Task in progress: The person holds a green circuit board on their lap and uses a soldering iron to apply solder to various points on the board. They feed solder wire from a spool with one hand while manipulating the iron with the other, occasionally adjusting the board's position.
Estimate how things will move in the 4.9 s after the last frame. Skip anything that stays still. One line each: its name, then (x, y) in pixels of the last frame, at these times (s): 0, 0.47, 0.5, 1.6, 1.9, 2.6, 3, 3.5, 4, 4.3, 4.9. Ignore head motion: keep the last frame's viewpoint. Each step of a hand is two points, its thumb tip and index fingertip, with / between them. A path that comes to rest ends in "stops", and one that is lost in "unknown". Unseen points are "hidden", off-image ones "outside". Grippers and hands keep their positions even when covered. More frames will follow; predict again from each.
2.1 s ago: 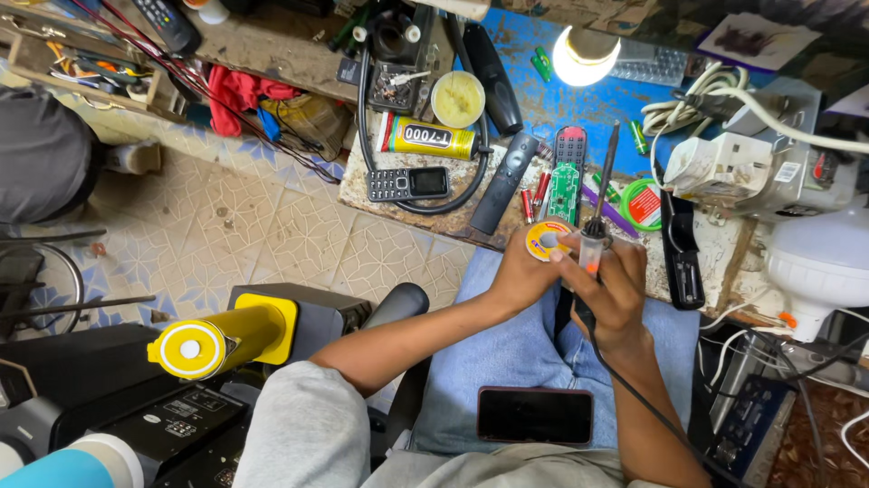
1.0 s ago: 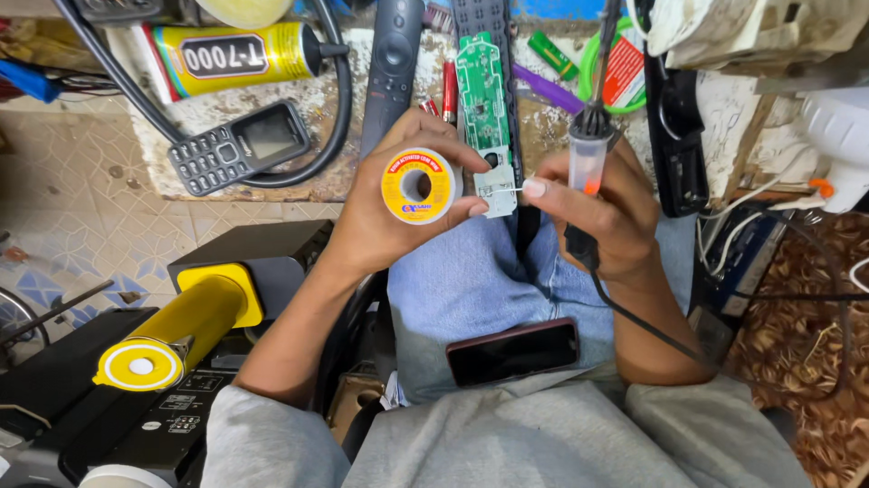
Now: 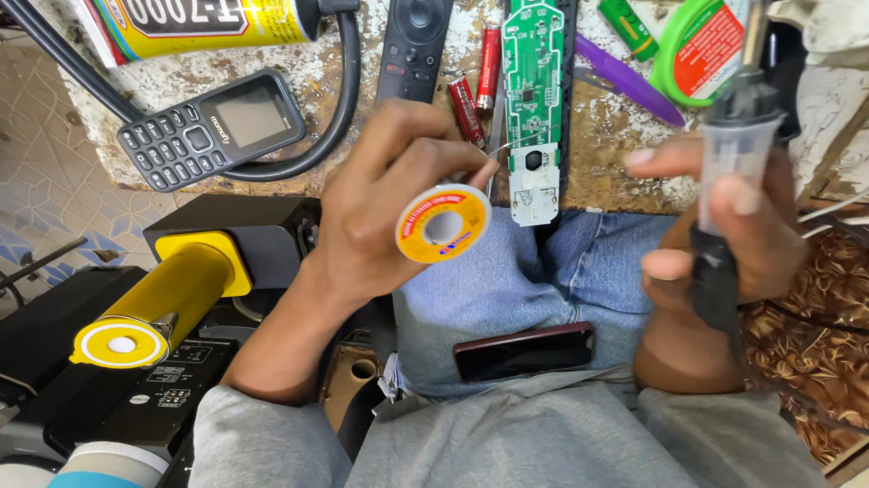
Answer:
solder wire spool with yellow label: (443, 224) (430, 216) (428, 215) (402, 191) (402, 193) (420, 201) (403, 189) (401, 187) (403, 181) stops
soldering iron with clear handle: (743, 119) (809, 144) (809, 147) (795, 200) (769, 215) (754, 216) (735, 192) (740, 164) (753, 148) (756, 143) (748, 133)
left hand: (487, 171)/(480, 155) (471, 153)/(458, 143) (469, 152)/(456, 143) (443, 132)/(443, 140) (443, 135)/(439, 142) (439, 127)/(436, 157) (437, 124)/(427, 130) (438, 112)/(428, 123) stops
right hand: (653, 256)/(714, 191) (790, 313)/(717, 200) (803, 318)/(722, 206) (847, 252)/(767, 238) (824, 261)/(748, 245) (801, 256)/(729, 233) (784, 233)/(715, 208) (796, 215)/(710, 192) (812, 195)/(725, 176) (828, 186)/(774, 132) (818, 179)/(802, 118)

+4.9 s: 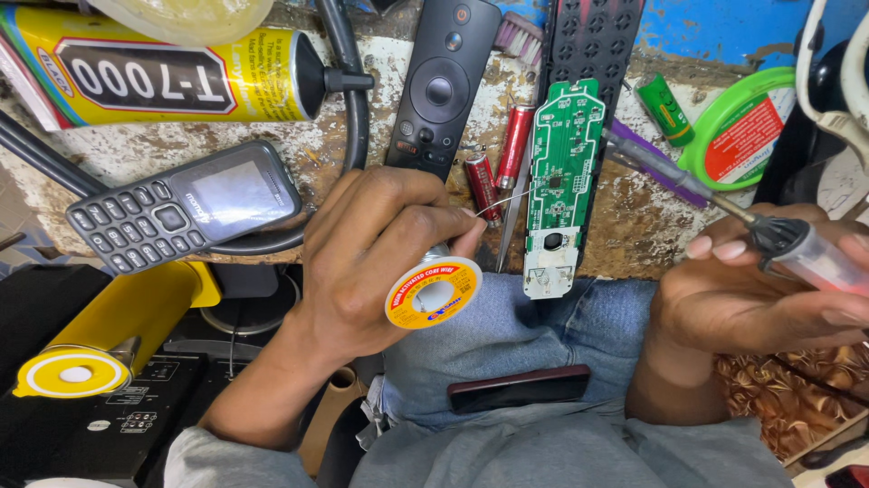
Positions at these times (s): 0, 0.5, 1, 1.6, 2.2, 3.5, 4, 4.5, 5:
soldering iron with clear handle: (781, 237) (750, 232) (776, 255) (750, 253) (765, 262) (754, 259) (750, 255) stops
right hand: (859, 312)/(834, 226) (807, 308)/(813, 245) (849, 330)/(777, 261) (852, 308)/(794, 263) (852, 332)/(777, 272) (814, 244)/(858, 234) (864, 309)/(807, 283) (867, 317)/(792, 283) (866, 320)/(785, 281)

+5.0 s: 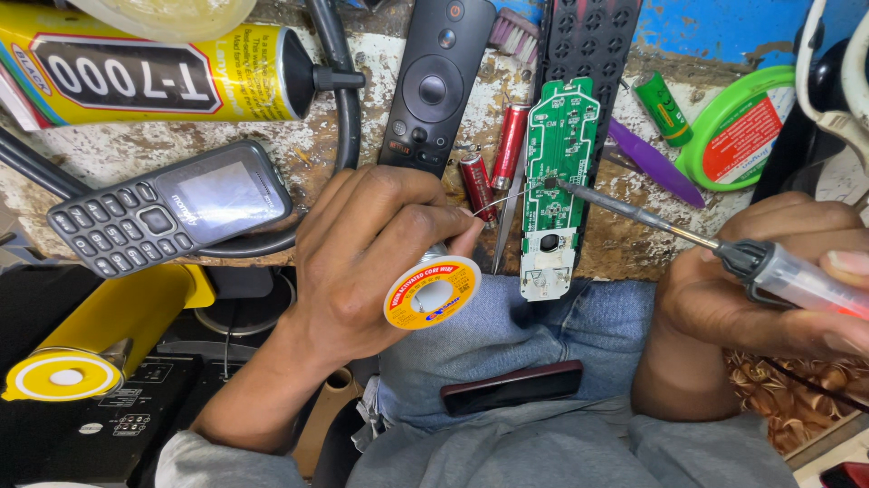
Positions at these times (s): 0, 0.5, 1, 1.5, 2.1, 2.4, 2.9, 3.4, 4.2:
right hand: (868, 327)/(784, 285) (867, 327)/(791, 291) (860, 334)/(774, 283) (861, 340)/(770, 281) outside/(799, 295) (868, 347)/(798, 296) (868, 355)/(809, 272) (862, 362)/(814, 270) (866, 361)/(820, 268)

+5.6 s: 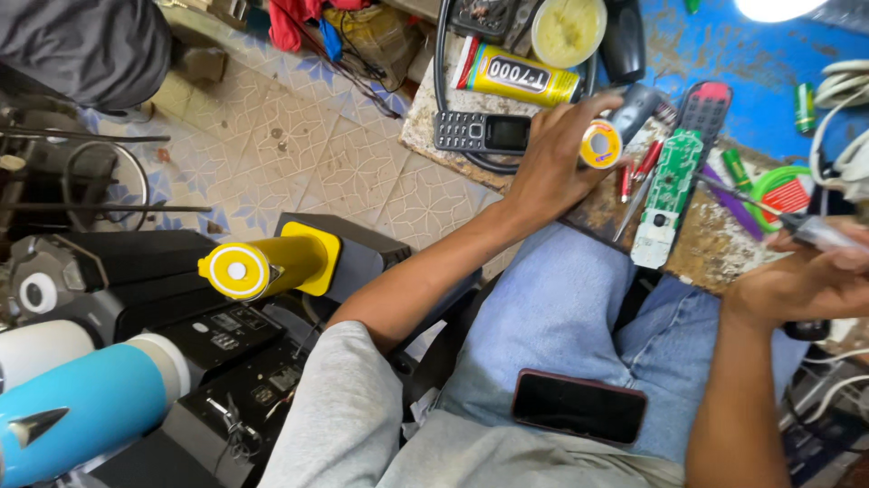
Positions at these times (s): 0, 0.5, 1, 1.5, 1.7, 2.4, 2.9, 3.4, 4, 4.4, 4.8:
soldering iron with clear handle: (804, 228) (806, 227) (809, 222) (820, 236) (820, 226) (849, 248) (817, 307) (771, 303) (732, 299) stops
green circuit board: (668, 197) (668, 197) (668, 197) (668, 197) (663, 188) (676, 203) (664, 214) (673, 220) stops
left hand: (632, 164)/(621, 105) (622, 159)/(620, 105) (639, 180)/(624, 108) (690, 283)/(644, 227) (693, 269)/(647, 178) (659, 235)/(656, 180) (660, 232)/(650, 205) (662, 232)/(661, 193) (652, 237)/(657, 195) stops
right hand: (855, 253)/(819, 243) (862, 252)/(851, 228) (866, 249)/(854, 219) outside/(854, 241) outside/(854, 232) outside (825, 329)/(848, 335) (774, 315)/(798, 323) (726, 312)/(739, 310) stops

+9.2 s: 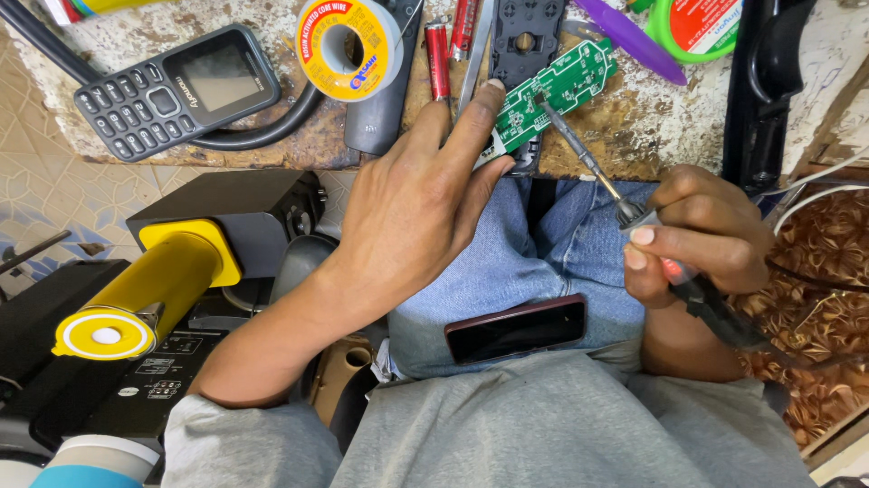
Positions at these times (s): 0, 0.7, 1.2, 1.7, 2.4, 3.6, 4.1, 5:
soldering iron with clear handle: (634, 217) (635, 219) (743, 240) (738, 237) (650, 225) (646, 222) stops
green circuit board: (540, 99) (541, 99) (525, 127) (492, 174) (490, 163) stops
left hand: (509, 162)/(494, 88) (509, 162)/(494, 88) (510, 195)/(482, 180) (511, 223)/(527, 212) (507, 202)/(517, 206) stops
right hand: (633, 246)/(650, 234) (636, 248)/(651, 235) (750, 278)/(759, 253) (758, 282)/(692, 239) (695, 242)/(680, 211) (690, 231)/(685, 206) (686, 227)/(685, 206) (679, 227)/(682, 207)

